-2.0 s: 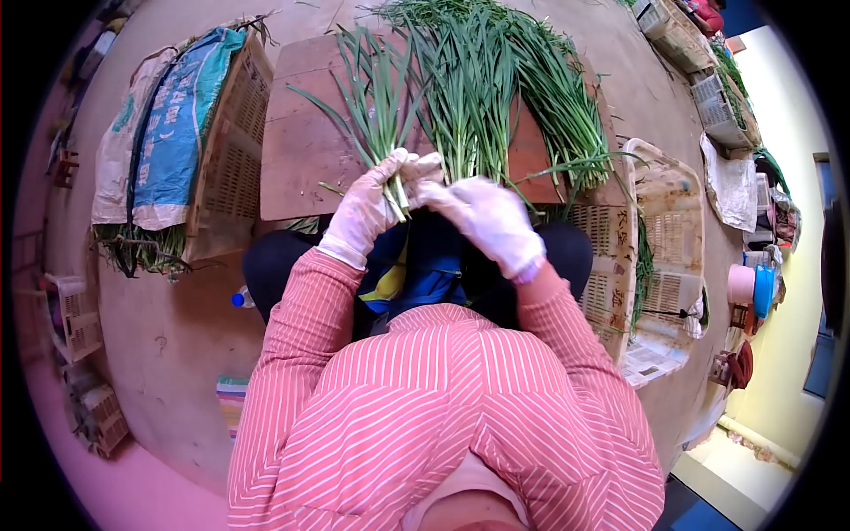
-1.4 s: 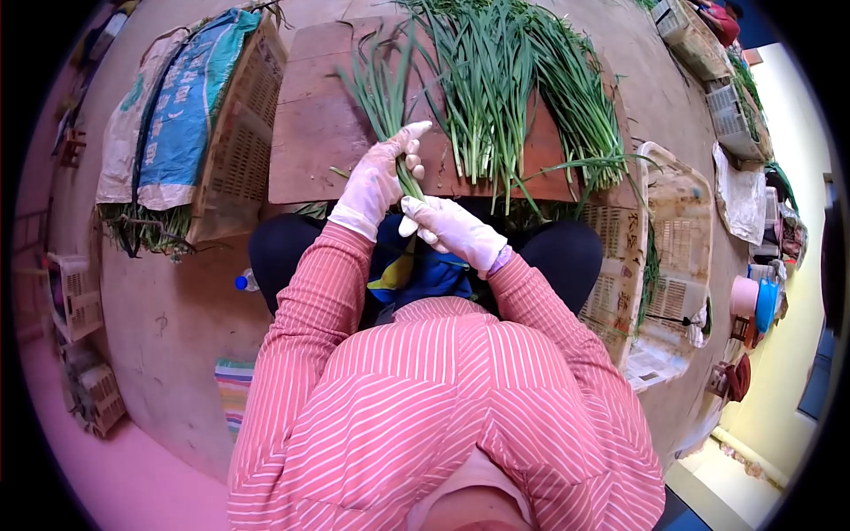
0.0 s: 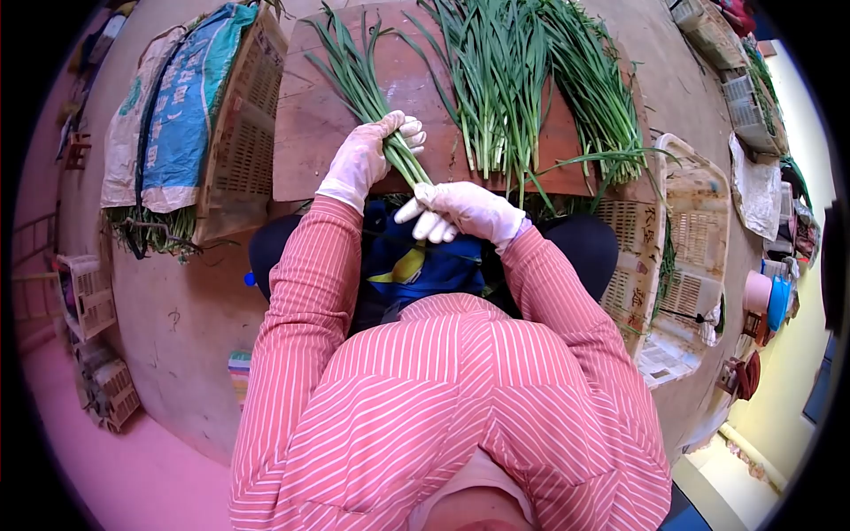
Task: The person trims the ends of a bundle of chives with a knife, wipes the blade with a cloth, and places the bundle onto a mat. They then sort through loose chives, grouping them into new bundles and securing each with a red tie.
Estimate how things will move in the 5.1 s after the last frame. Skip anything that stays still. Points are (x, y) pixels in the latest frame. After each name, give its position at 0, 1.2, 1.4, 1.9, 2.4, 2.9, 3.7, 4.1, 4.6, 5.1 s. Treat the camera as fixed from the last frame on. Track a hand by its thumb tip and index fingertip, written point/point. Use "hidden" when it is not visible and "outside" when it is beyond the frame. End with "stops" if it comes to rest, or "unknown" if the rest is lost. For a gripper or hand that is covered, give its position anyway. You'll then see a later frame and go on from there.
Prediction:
bunch of green chives: (369, 104) (314, 68) (324, 57) (350, 86) stops
bunch of green chives: hidden hidden hidden (506, 135) (496, 141) (488, 121) (352, 92) hidden hidden hidden
bunch of green chives: hidden hidden hidden hidden hidden hidden hidden (542, 101) (487, 102) (493, 108)
left hand: (397, 109)/(407, 116) (326, 87)/(305, 92) (347, 74)/(303, 73) (503, 184)/(517, 192) (493, 185)/(506, 193) (491, 164)/(499, 171) (344, 91)/(333, 96) (422, 80)/(397, 70) (498, 115)/(495, 131) (498, 123)/(494, 136)
right hand: (423, 192)/(407, 222) (549, 173)/(555, 179) (526, 187)/(548, 203) (510, 206)/(504, 220) (535, 229)/(546, 218) (464, 217)/(467, 231) (553, 143)/(557, 149) (544, 142)/(540, 161) (548, 160)/(531, 172) (499, 161)/(504, 169)

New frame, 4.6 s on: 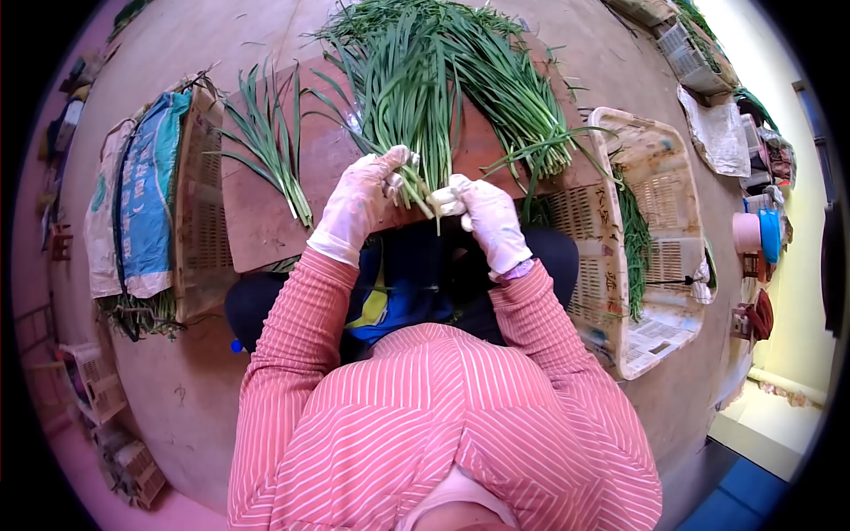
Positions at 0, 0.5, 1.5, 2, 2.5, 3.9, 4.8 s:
bunch of green chives: (389, 139) (392, 143) (394, 130) (360, 147) (336, 154) hidden hidden
single long chive leaf: hidden hidden hidden (470, 191) (470, 191) (463, 241) (448, 247)
left hand: (403, 148)/(404, 164) (401, 157)/(401, 169) (399, 150)/(405, 159) (364, 157)/(380, 160) (355, 174)/(364, 177) (356, 200)/(373, 199) (279, 182)/(261, 193)
right hand: (457, 177)/(445, 193) (407, 193)/(418, 198) (393, 218)/(419, 227) (434, 235)/(435, 254) (369, 258)/(382, 258) (432, 277)/(418, 284) (431, 282)/(437, 295)

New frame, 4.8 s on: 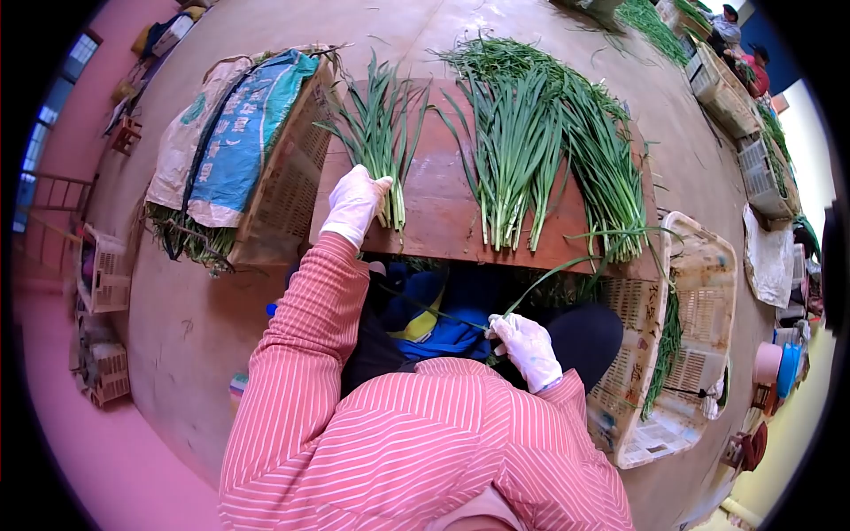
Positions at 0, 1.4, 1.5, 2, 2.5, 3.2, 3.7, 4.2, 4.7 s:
bunch of green chives: (380, 149) (362, 141) (357, 145) (399, 174) (433, 183) (431, 194) (439, 201) (447, 206) (352, 90)
single long chive leaf: (521, 295) (539, 290) (518, 278) hidden hidden hidden hidden hidden hidden
left hand: (386, 180)/(364, 182) (315, 169)/(323, 151) (304, 173)/(316, 145) (329, 181)/(359, 148) (340, 180)/(375, 148) (330, 182)/(366, 150) (342, 183)/(382, 154) (343, 182)/(379, 150) (337, 140)/(337, 121)
right hand: (494, 321)/(494, 334) (503, 342)/(511, 336) (500, 342)/(509, 343) (514, 174)/(511, 153) (605, 198)/(590, 201) (561, 201)/(571, 163) (660, 268)/(679, 243) (560, 227)/(559, 217) (605, 239)/(601, 234)

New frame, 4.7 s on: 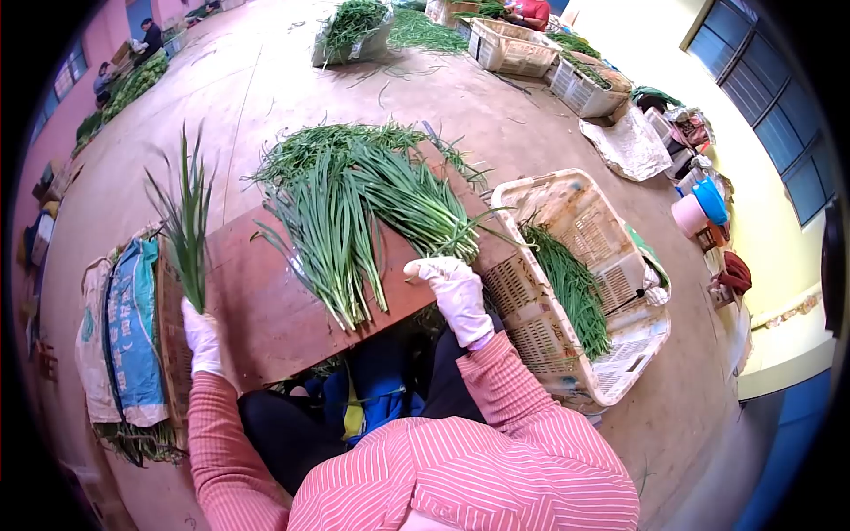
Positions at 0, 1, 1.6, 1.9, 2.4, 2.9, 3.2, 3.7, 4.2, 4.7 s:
bunch of green chives: (190, 259) (233, 271) (238, 297) stops
bunch of green chives: hidden (363, 251) (332, 255) (320, 274) (283, 267) (289, 261) (275, 263) (294, 270) (309, 266) (322, 268)
left hand: (198, 309)/(191, 293) (258, 290)/(231, 275) (320, 284)/(350, 285) (327, 289)/(340, 285) (291, 275)/(304, 267) (299, 276)/(313, 266) (287, 272)/(296, 267) (305, 280)/(317, 281) (290, 279)/(322, 277) (334, 288)/(342, 284)
right hand: (420, 267)/(415, 265) (365, 289)/(388, 288) (356, 319)/(343, 320) (356, 319)/(342, 335) (439, 272)/(438, 281) (362, 301)/(370, 315) (447, 283)/(461, 288) (334, 330)/(351, 326) (351, 317)/(347, 323) (345, 309)/(344, 315)

